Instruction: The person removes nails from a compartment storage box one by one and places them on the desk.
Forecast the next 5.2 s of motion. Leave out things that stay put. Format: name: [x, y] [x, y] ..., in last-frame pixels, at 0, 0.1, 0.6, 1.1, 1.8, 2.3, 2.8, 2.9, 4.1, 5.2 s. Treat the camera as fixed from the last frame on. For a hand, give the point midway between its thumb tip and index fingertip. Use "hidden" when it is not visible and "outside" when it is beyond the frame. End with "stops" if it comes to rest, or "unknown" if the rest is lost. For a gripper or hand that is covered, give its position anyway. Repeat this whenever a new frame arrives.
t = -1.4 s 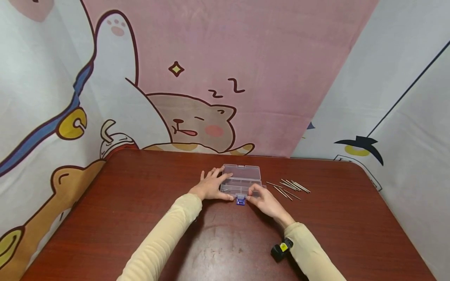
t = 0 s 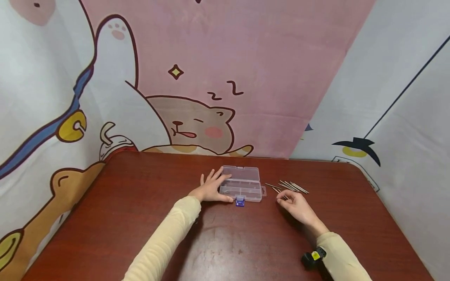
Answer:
small metal nail: [277, 199] [282, 199] [298, 203] [309, 203] stops
right hand: [283, 201] [287, 201] [305, 205] [316, 203] [306, 198] [277, 195] [255, 191] [249, 192] [231, 199] [232, 203]

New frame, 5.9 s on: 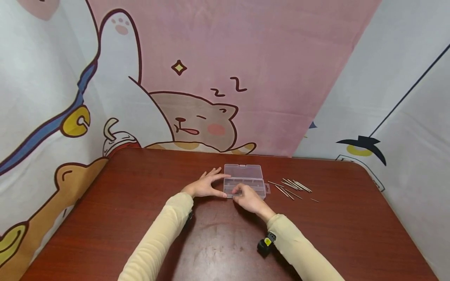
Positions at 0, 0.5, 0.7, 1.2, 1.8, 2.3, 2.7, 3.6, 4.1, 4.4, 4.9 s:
small metal nail: [233, 195] [234, 194] [237, 192] [249, 191] [268, 193] [289, 196] [300, 198] [307, 199] stops
right hand: [238, 197] [240, 196] [241, 193] [255, 192] [275, 194] [296, 196] [307, 198] [312, 199] [284, 195] [263, 195] [241, 195]

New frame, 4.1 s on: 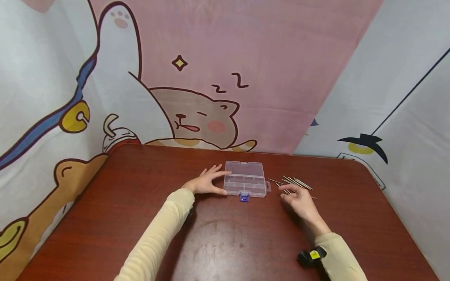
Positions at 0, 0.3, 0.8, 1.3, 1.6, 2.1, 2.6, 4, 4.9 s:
right hand: [285, 193] [263, 193] [241, 193] [237, 197] [234, 198] [233, 198] [237, 195] [235, 193] [232, 194]

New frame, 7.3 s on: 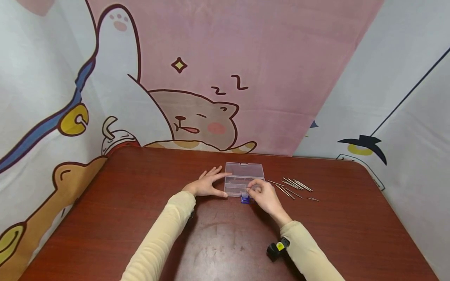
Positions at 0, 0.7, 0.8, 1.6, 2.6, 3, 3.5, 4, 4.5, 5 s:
small metal nail: [247, 190] [274, 192] [281, 192] [314, 202] stops
right hand: [252, 190] [281, 192] [287, 192] [320, 201] [294, 195] [270, 192] [242, 193] [232, 195] [230, 192] [230, 192]

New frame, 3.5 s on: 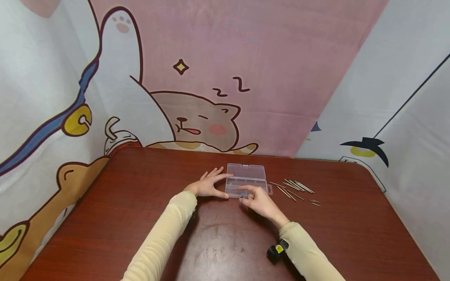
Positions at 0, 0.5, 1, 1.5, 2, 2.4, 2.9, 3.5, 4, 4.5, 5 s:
small metal nail: hidden hidden hidden hidden [225, 191] [227, 192] [240, 193] [258, 195] [282, 195] [307, 199] [314, 204]
right hand: [243, 195] [232, 197] [230, 194] [230, 194] [228, 192] [231, 192] [245, 193] [263, 197] [287, 196] [313, 200] [321, 204]

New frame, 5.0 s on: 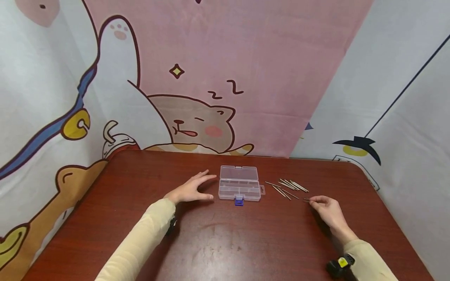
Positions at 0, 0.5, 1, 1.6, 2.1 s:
left hand: [219, 187] [203, 184] [183, 181] [176, 179] unknown
right hand: [315, 202] [328, 193] [326, 189] [329, 188] [342, 191]

